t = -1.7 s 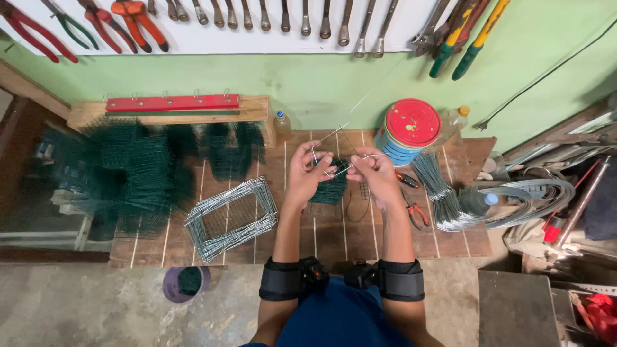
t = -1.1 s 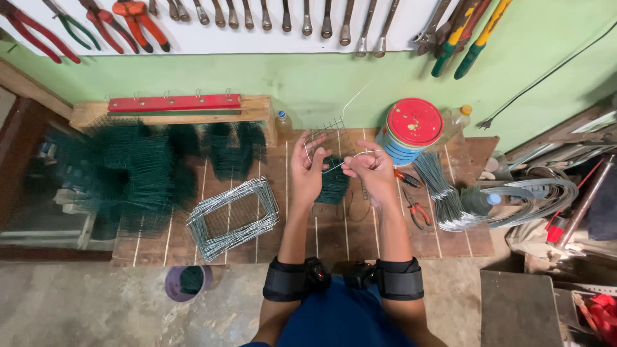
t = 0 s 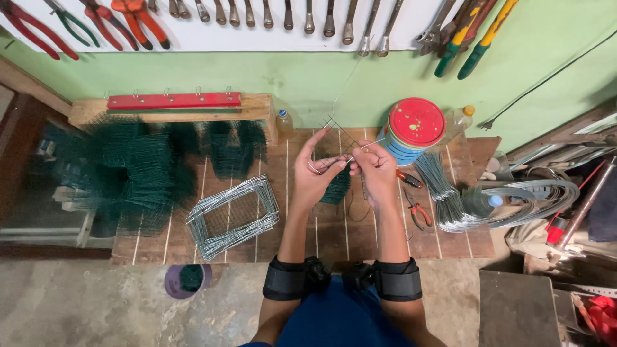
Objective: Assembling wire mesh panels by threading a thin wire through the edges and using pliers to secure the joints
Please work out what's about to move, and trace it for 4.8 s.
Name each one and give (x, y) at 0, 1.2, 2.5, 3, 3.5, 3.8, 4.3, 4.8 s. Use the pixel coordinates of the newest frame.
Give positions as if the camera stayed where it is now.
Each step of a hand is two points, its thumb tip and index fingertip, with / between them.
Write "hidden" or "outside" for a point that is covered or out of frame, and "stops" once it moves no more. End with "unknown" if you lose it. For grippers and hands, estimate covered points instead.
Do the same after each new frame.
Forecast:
thin bent silver wire: (344, 158) (346, 161) (349, 169) stops
left hand: (341, 163)/(325, 130) (344, 166)/(325, 128) (338, 158)/(331, 130) (345, 165)/(330, 132) (345, 166)/(330, 134) (349, 176)/(333, 132) (346, 186)/(336, 138) (348, 182)/(336, 137)
right hand: (357, 151)/(358, 142) (368, 146)/(359, 140) (372, 151)/(365, 143) (372, 153)/(364, 145) (363, 163)/(364, 149) stops

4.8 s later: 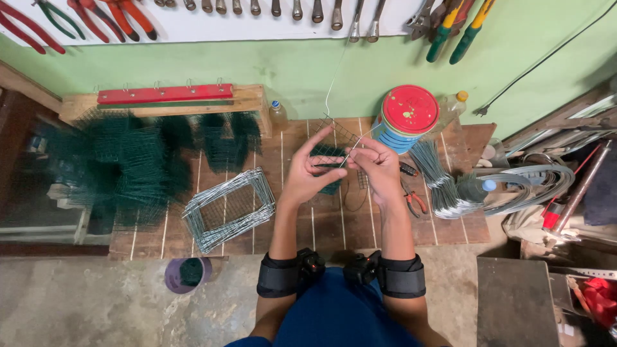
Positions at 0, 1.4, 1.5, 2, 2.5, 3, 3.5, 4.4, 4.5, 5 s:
left hand: (342, 174)/(330, 129) (337, 165)/(318, 122) (336, 164)/(319, 122) (333, 165)/(315, 123) (334, 175)/(326, 128) (334, 177)/(326, 129) (332, 176)/(326, 130) (334, 178)/(328, 129) (333, 176)/(325, 126) (337, 168)/(324, 123)
right hand: (357, 153)/(357, 138) (364, 143)/(356, 138) (363, 143)/(356, 137) (363, 147)/(356, 142) (368, 161)/(363, 155) (367, 163)/(361, 156) (364, 166)/(358, 155) (366, 166)/(364, 159) (364, 162)/(364, 155) (367, 154)/(384, 135)

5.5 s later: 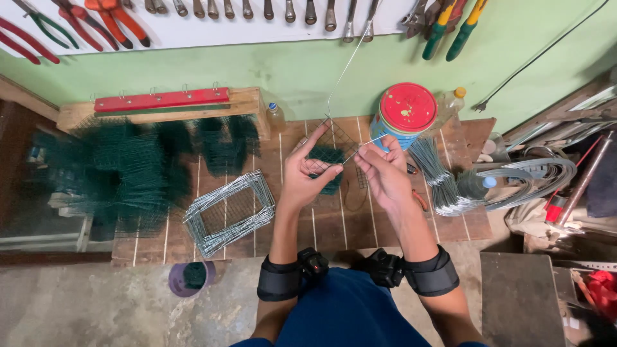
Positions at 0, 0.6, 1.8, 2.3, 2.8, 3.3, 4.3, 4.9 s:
small wire mesh panel: (332, 145) (329, 145) (341, 129) (359, 121) (366, 130) (367, 136) (373, 141) (381, 143)
thin bent silver wire: (344, 162) (345, 161) (362, 139) (374, 132) (385, 137) (386, 143) (390, 156) (392, 164)
orange-handled long-nose pliers: (418, 199) (418, 199) (406, 198) (406, 161) (415, 146) (416, 147) (419, 149) (422, 147)
left hand: (339, 169)/(324, 124) (340, 167)/(320, 125) (356, 145)/(339, 109) (370, 138)/(358, 102) (377, 145)/(366, 116) (379, 150)/(367, 120) (387, 161)/(366, 118) (388, 169)/(374, 118)
right hand: (367, 151)/(382, 142) (367, 151)/(383, 131) (397, 211)/(411, 202) (402, 170)/(398, 176) (404, 151)/(419, 146) (403, 149)/(418, 143) (412, 147)/(422, 144) (410, 141)/(427, 141)

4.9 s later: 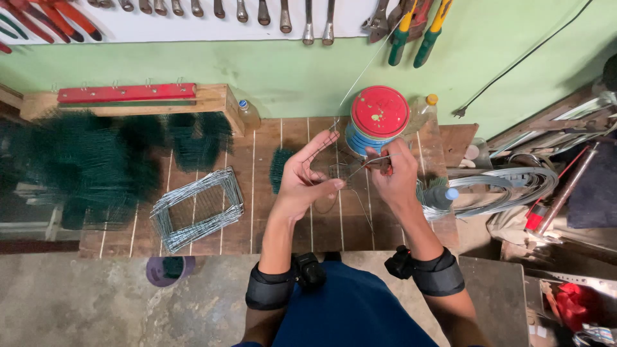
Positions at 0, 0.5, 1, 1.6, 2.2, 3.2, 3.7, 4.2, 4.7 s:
orange-handled long-nose pliers: (379, 162) (382, 164) (383, 164) (403, 164) (400, 164) (374, 169) (380, 170) stops
right hand: (369, 155)/(385, 156) (371, 148)/(387, 157) (368, 150)/(389, 157) (372, 171)/(374, 158) (374, 175)/(378, 170) (355, 171)/(364, 161) (362, 167)/(375, 161) (353, 166)/(373, 162) (360, 159)/(382, 164)

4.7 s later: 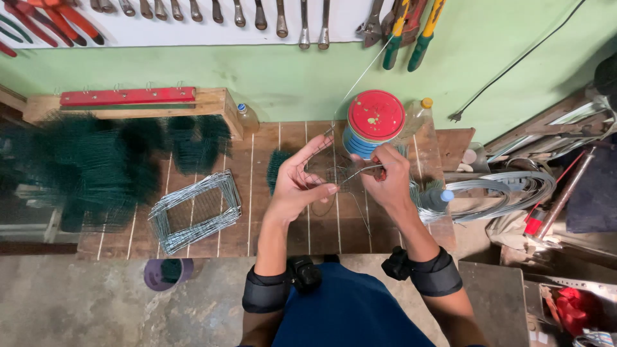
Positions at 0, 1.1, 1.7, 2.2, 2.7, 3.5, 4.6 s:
small wire mesh panel: (332, 160) (317, 157) (320, 170) (320, 169) (321, 172) (321, 172) (320, 158)
thin bent silver wire: (341, 183) (336, 162) (337, 159) stops
left hand: (332, 190)/(323, 136) (331, 170)/(316, 144) (336, 170)/(331, 161) (332, 168)/(330, 163) (332, 172)/(335, 169) (333, 172)/(336, 171) (335, 168)/(318, 143)
right hand: (356, 159)/(377, 164) (359, 165)/(373, 159) (354, 160)/(368, 167) (353, 159)/(369, 171) (353, 159)/(367, 170) (353, 158)/(365, 169) (344, 163)/(358, 167)

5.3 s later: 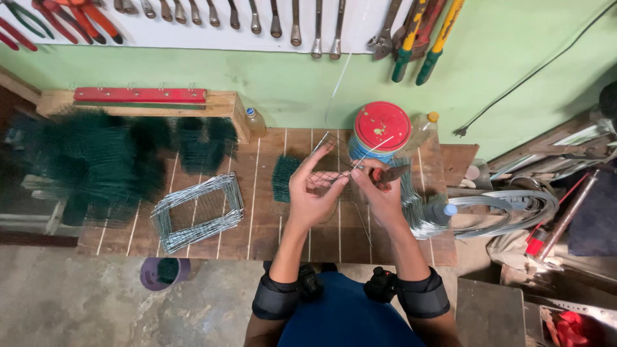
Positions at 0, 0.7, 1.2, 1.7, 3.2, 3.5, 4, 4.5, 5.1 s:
small wire mesh panel: (330, 161) (269, 138) (262, 134) (275, 136) (281, 141) stops
thin bent silver wire: (350, 172) (284, 148) (277, 144) (291, 148) (295, 150) (299, 153) (297, 153) stops
orange-handled long-nose pliers: (384, 175) (357, 149) (354, 129) (398, 142) (347, 154) (352, 155) (329, 143) (336, 153) (336, 162)
left hand: (343, 179)/(327, 144) (281, 153)/(256, 122) (273, 150)/(249, 119) (288, 153)/(263, 121) (291, 156)/(269, 126) (295, 158)/(271, 128) (291, 159)/(266, 128) (289, 162)/(262, 125) (288, 165)/(270, 135)
right hand: (356, 174)/(358, 164) (326, 157)/(325, 140) (343, 147)/(340, 126) (388, 150)/(391, 133) (337, 166)/(350, 156) (341, 165)/(347, 150) (318, 155)/(329, 144) (322, 159)/(341, 154) (323, 160)/(329, 155)

